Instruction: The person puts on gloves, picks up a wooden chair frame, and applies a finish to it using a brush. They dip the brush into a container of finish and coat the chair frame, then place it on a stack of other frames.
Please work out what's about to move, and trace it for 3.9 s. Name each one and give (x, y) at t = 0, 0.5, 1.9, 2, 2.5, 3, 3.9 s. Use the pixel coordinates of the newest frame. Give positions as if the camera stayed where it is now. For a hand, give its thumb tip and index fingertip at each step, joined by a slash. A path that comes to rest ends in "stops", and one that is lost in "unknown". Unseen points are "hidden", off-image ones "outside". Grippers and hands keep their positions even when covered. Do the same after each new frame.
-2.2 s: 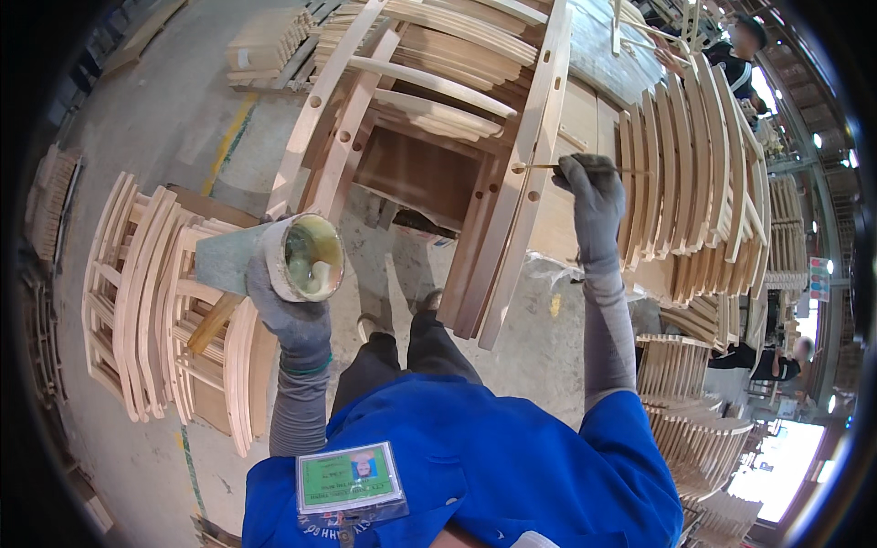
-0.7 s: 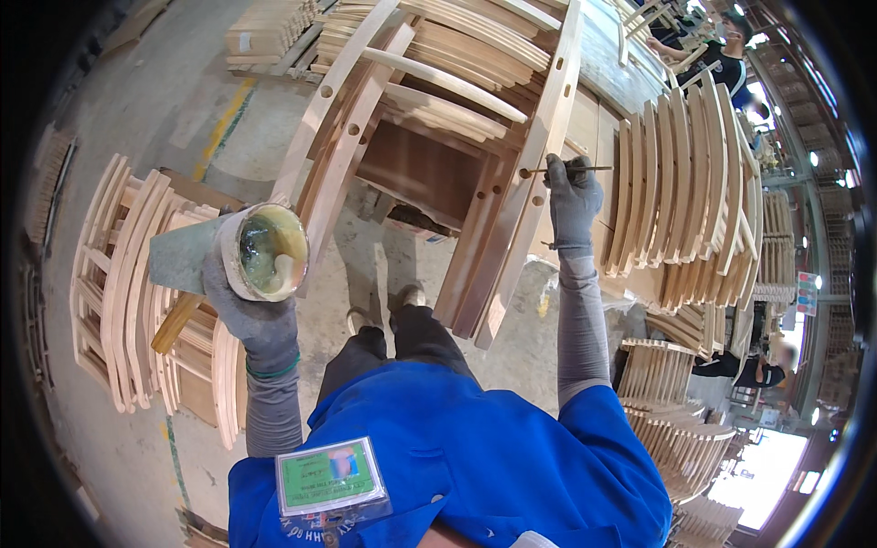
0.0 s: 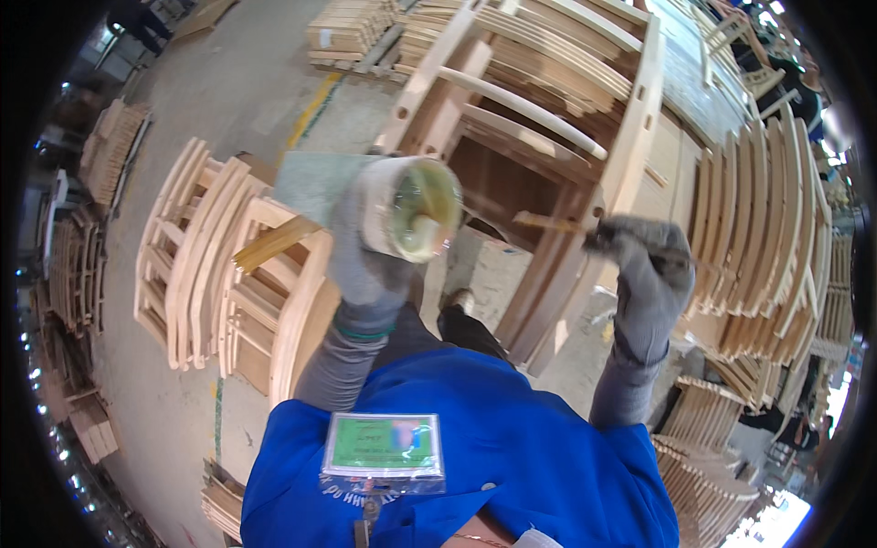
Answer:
white glue cup bunched with metal scraper and wood strip: (384, 207) (262, 170) (214, 240) (214, 245) (213, 240) (224, 199) (246, 157)
thin wooden glue brush: (610, 240) (371, 269) (409, 69) (406, 76) (398, 76) (311, 146) (403, 147)
left hand: (339, 201)/(376, 162) (237, 172)/(269, 119) (254, 238)/(188, 240) (249, 242)/(188, 247) (249, 238)/(190, 238) (263, 200)/(205, 178) (258, 168)/(217, 154)
right hand: (623, 242)/(628, 232) (379, 312)/(383, 286) (399, 74)/(407, 70) (401, 86)/(408, 80) (388, 86)/(401, 81) (319, 162)/(316, 129) (409, 146)/(419, 135)

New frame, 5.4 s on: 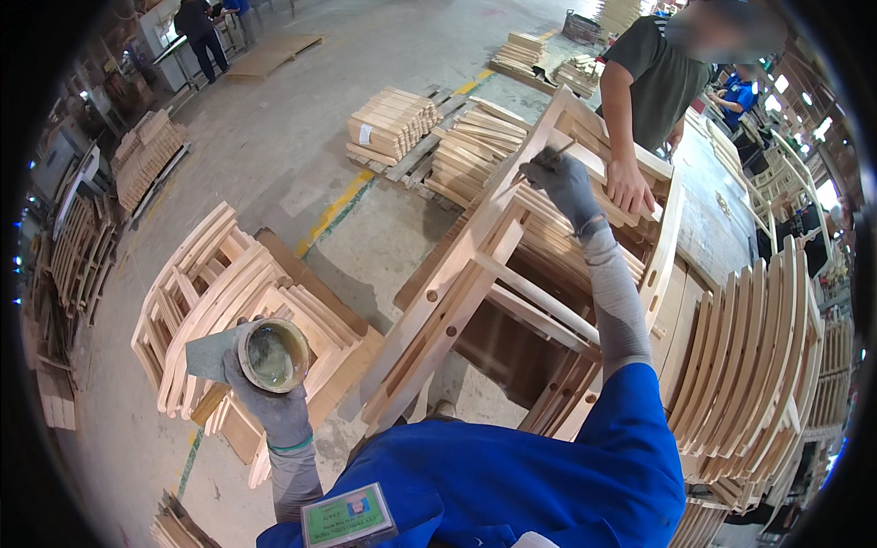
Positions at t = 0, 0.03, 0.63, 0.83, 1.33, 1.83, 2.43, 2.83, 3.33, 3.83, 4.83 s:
white glue cup bunched with metal scraper and wood strip: (260, 356) (260, 355) (304, 335) (302, 356) (290, 362) (303, 320) (282, 303) (282, 304) (271, 314) (250, 320) (401, 514)
thin wooden glue brush: (547, 163) (545, 158) (483, 326) (443, 389) (419, 437) (597, 344) (681, 245) (674, 249) (670, 251) (649, 301) outside
left hand: (291, 363)/(231, 344) (292, 363)/(234, 344) (341, 349)/(279, 315) (311, 375)/(276, 323) (277, 385)/(263, 333) (331, 331)/(277, 301) (312, 317)/(259, 288) (305, 315)/(256, 292) (295, 322)/(245, 303) (281, 333)/(224, 308) (342, 506)/(420, 468)
right hand: (529, 167)/(531, 168) (529, 161)/(532, 163) (496, 321)/(502, 299) (403, 392)/(414, 372) (421, 451)/(419, 443) (591, 334)/(586, 332) (667, 243)/(674, 248) (663, 248)/(670, 249) (660, 254)/(666, 254) (651, 308)/(646, 305) outside

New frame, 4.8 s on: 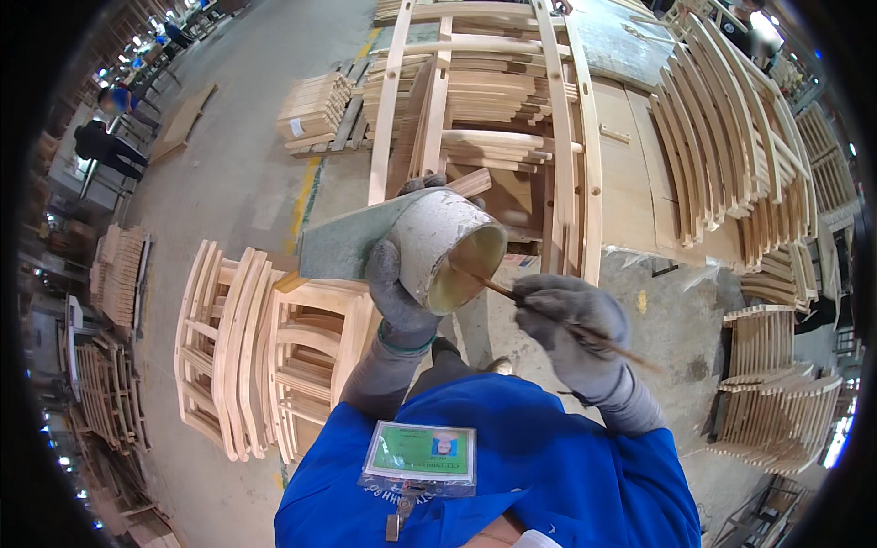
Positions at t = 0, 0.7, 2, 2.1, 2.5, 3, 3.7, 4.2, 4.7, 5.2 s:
white glue cup bunched with metal scraper and wood strip: (432, 247) (465, 275) (270, 238) (270, 237) (275, 237) (282, 228) (292, 210) (285, 211) (283, 188) (304, 177)
thin wooden glue brush: (551, 312) (583, 395) (433, 145) (437, 144) (438, 144) (421, 141) (390, 205) (383, 240) (397, 214) (408, 219)
left hand: (366, 252)/(423, 182) (412, 292)/(446, 201) (301, 236)/(247, 230) (298, 236)/(249, 230) (273, 241)/(257, 228) (283, 232)/(270, 211) (253, 219)/(281, 170) (237, 251)/(255, 175) (238, 223)/(268, 147) (258, 198)/(285, 141)
right hand: (526, 324)/(540, 297) (583, 413)/(589, 403) (426, 158)/(427, 153) (426, 157)/(427, 153) (429, 156)/(430, 151) (422, 145)/(422, 141) (369, 224)/(369, 202) (366, 261)/(353, 237) (389, 233)/(376, 212) (424, 217)/(424, 209)

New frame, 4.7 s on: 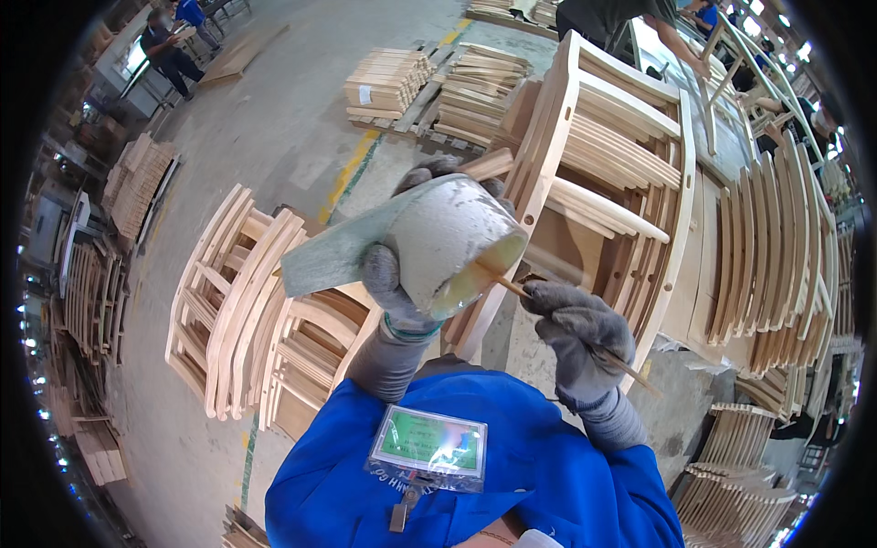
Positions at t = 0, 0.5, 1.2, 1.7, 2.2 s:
white glue cup bunched with metal scraper and wood strip: (438, 242) (440, 214) (381, 217) (381, 211) (403, 205)
thin wooden glue brush: (565, 322) (541, 302) (706, 295) (695, 297) (697, 286)
left hand: (358, 267)/(422, 170) (375, 223)/(419, 152) (351, 207)/(376, 183) (343, 203)/(376, 179) (382, 193)/(399, 171)
right hand: (542, 332)/(548, 317) (562, 308)/(561, 296) (706, 283)/(703, 288) (688, 289)/(689, 289) (688, 274)/(685, 284)

